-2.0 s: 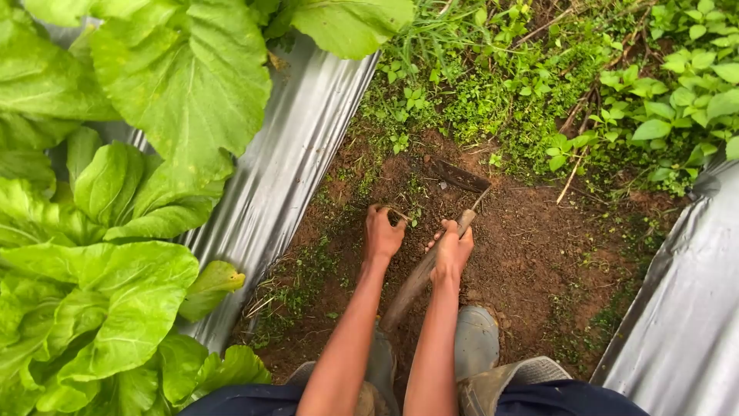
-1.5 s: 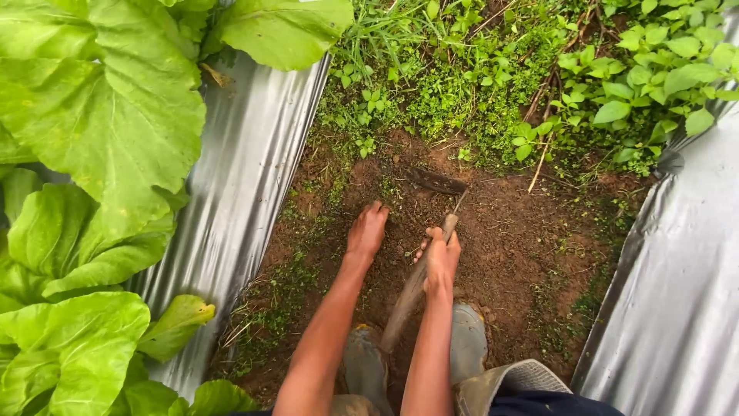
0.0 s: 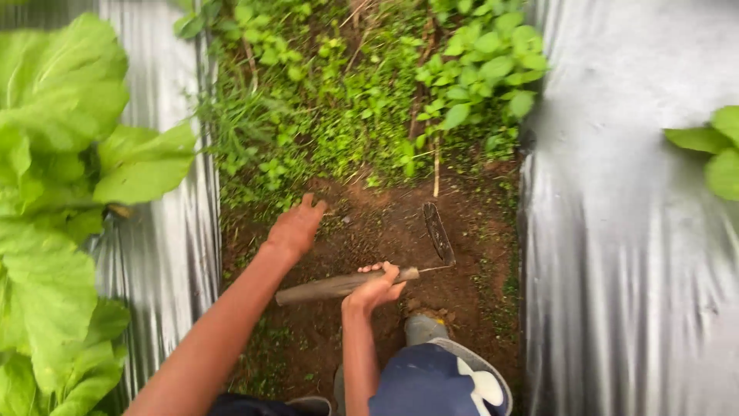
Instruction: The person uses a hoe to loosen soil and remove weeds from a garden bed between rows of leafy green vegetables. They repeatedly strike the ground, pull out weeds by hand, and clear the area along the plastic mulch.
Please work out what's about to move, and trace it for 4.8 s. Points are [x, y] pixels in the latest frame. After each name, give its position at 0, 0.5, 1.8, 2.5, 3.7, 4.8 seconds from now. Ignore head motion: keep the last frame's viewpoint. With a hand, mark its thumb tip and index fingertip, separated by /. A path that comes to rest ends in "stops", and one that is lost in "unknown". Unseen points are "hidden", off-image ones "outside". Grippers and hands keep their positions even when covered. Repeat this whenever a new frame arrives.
small hoe with wooden handle: [387, 278] [419, 258] [403, 262] stops
dry brown branching twigs: [419, 106] [419, 106] [408, 114] [372, 137] [279, 215] [291, 233]
left hand: [303, 231]/[320, 205] [365, 223]/[360, 213] [426, 136]/[412, 139] [361, 163]/[368, 186] [254, 254]/[261, 268] [266, 275]/[269, 276]
right hand: [386, 263]/[388, 269] [422, 242]/[429, 243] [451, 210]/[458, 202] [402, 214]/[398, 207] [346, 250]/[335, 238] [328, 250]/[343, 225]

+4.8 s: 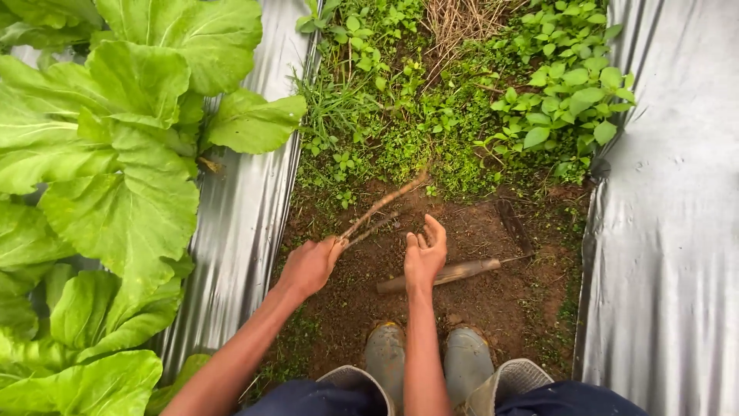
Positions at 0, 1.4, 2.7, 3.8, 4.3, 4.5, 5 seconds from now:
dry brown branching twigs: [369, 215] [377, 255] [365, 240] [409, 258] [412, 265] [414, 263] [373, 236]
left hand: [338, 248]/[336, 253] [333, 251]/[331, 249] [357, 242]/[338, 226] [348, 219]/[343, 217] [370, 251]/[372, 235] [403, 276]/[398, 261] [361, 248]/[366, 240]
right hand: [409, 235]/[427, 215] [404, 265]/[402, 259] [374, 246]/[376, 235] [422, 227]/[425, 215] [427, 234]/[429, 223] [451, 235]/[447, 225] [380, 250]/[378, 233]

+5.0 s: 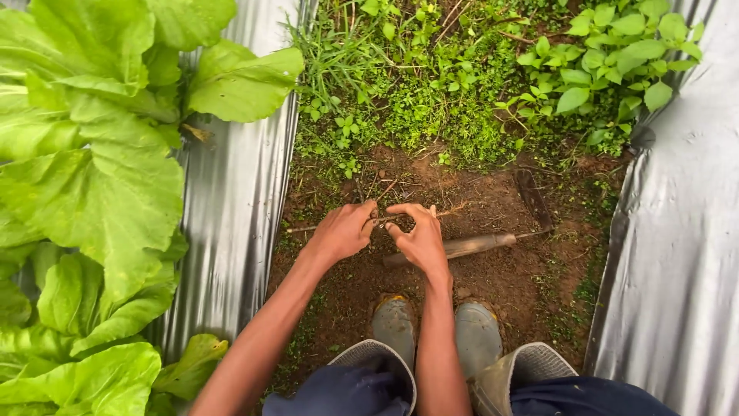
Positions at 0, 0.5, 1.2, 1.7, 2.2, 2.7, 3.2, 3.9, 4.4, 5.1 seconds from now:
small hoe with wooden handle: [473, 245] [473, 245] [473, 245] [473, 245] [473, 245] [473, 245] [466, 247] [485, 231] [498, 204] [483, 201]
dry brown branching twigs: [383, 220] [381, 221] [387, 210] [356, 225] [371, 212] [370, 218] stops
left hand: [369, 229]/[374, 219] [368, 226]/[371, 228] [376, 219]/[382, 213] [339, 195]/[340, 189] [378, 220]/[352, 188] [363, 223]/[358, 191] [390, 198]/[396, 182] [485, 180]/[495, 173] [506, 150]/[505, 138] [481, 152]/[483, 154]
right hand: [389, 230]/[387, 212] [387, 225]/[389, 220] [399, 217]/[398, 212] [436, 206]/[441, 196] [432, 217]/[427, 208] [458, 225]/[457, 216] [462, 233]/[473, 248] [486, 217]/[500, 234] [497, 187]/[518, 205] [485, 189]/[489, 192]

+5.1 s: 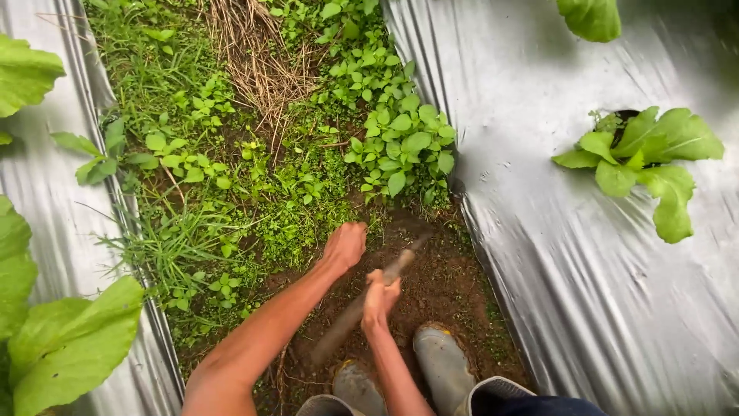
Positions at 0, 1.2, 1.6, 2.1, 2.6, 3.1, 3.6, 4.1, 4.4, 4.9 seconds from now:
small hoe with wooden handle: [383, 280] [380, 294] [383, 298] [372, 301] [357, 313] [369, 290] [385, 278] [406, 270] [384, 291] [373, 282]
left hand: [359, 241]/[362, 240] [335, 243]/[331, 235] [347, 262]/[366, 241] [336, 266]/[341, 260] [328, 275]/[323, 265] [341, 252]/[336, 214] [326, 254]/[325, 248] [285, 337]/[280, 334] [314, 307]/[311, 310] [341, 235]/[331, 227]
right hand: [379, 272]/[384, 272] [371, 282]/[375, 284] [375, 283]/[381, 284] [365, 290]/[369, 296] [347, 302]/[346, 308] [355, 299]/[355, 295] [382, 308]/[381, 304] [388, 274]/[392, 270] [372, 285]/[375, 287] [362, 274]/[360, 281]

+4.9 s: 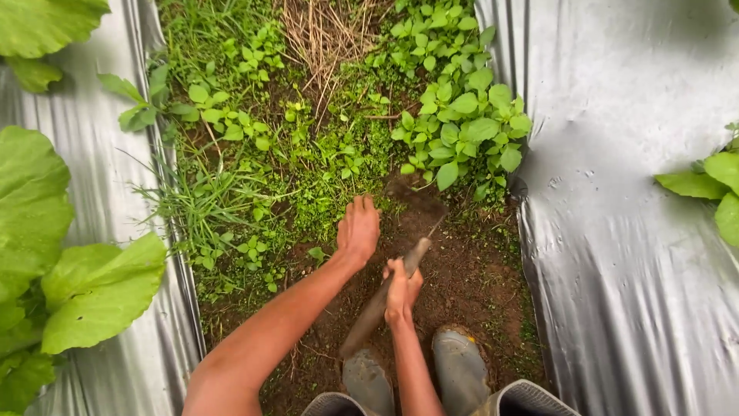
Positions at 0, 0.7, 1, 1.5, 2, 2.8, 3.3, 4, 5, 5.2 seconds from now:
small hoe with wooden handle: [402, 270] [399, 269] [391, 274] [400, 283] [394, 282] [394, 282] [388, 284] [369, 302] [387, 304] [367, 315]
left hand: [376, 214]/[368, 203] [371, 223]/[369, 232] [362, 228]/[360, 238] [392, 231]/[396, 213] [373, 226]/[381, 220] [358, 237]/[362, 225] [358, 237]/[363, 229] [336, 271]/[338, 267] [366, 253]/[377, 232] [362, 249]/[370, 238]
right hand: [392, 260]/[388, 266] [387, 262]/[387, 264] [377, 263]/[379, 266] [390, 272]/[391, 276] [384, 269]/[385, 270] [385, 268]/[384, 276] [379, 271]/[379, 278] [360, 292]/[359, 297] [384, 286]/[382, 294] [359, 302]/[359, 307]

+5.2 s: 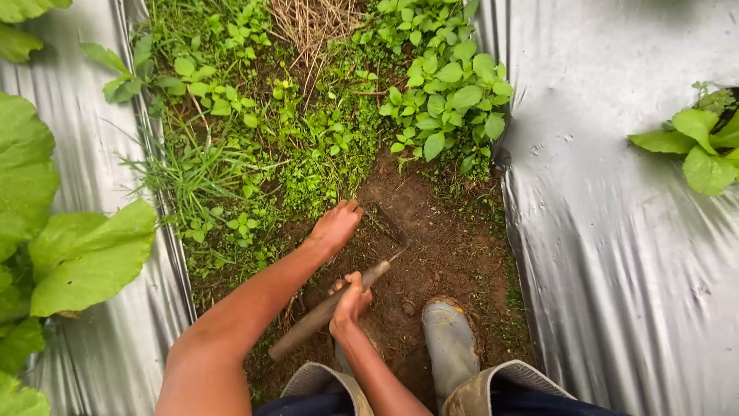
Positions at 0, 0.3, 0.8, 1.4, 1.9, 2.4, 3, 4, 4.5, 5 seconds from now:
small hoe with wooden handle: [356, 288] [345, 294] [341, 302] [375, 259] [370, 254] [368, 255] [364, 253] [346, 270] [347, 252] [354, 248]
left hand: [349, 227]/[357, 217] [336, 240]/[343, 231] [303, 264]/[301, 261] [300, 271]/[301, 268] [317, 240]/[310, 230] [315, 247]/[316, 239] [305, 248]/[311, 238] [298, 265]/[302, 259] [305, 248]/[306, 235] [310, 236]/[312, 230]
right hand: [348, 276]/[348, 281] [337, 283]/[336, 288] [329, 290]/[330, 296] [360, 261]/[362, 265] [352, 249]/[358, 258] [354, 247]/[355, 250] [348, 252]/[350, 256] [330, 268]/[334, 275] [333, 246]/[334, 253] [340, 237]/[341, 243]

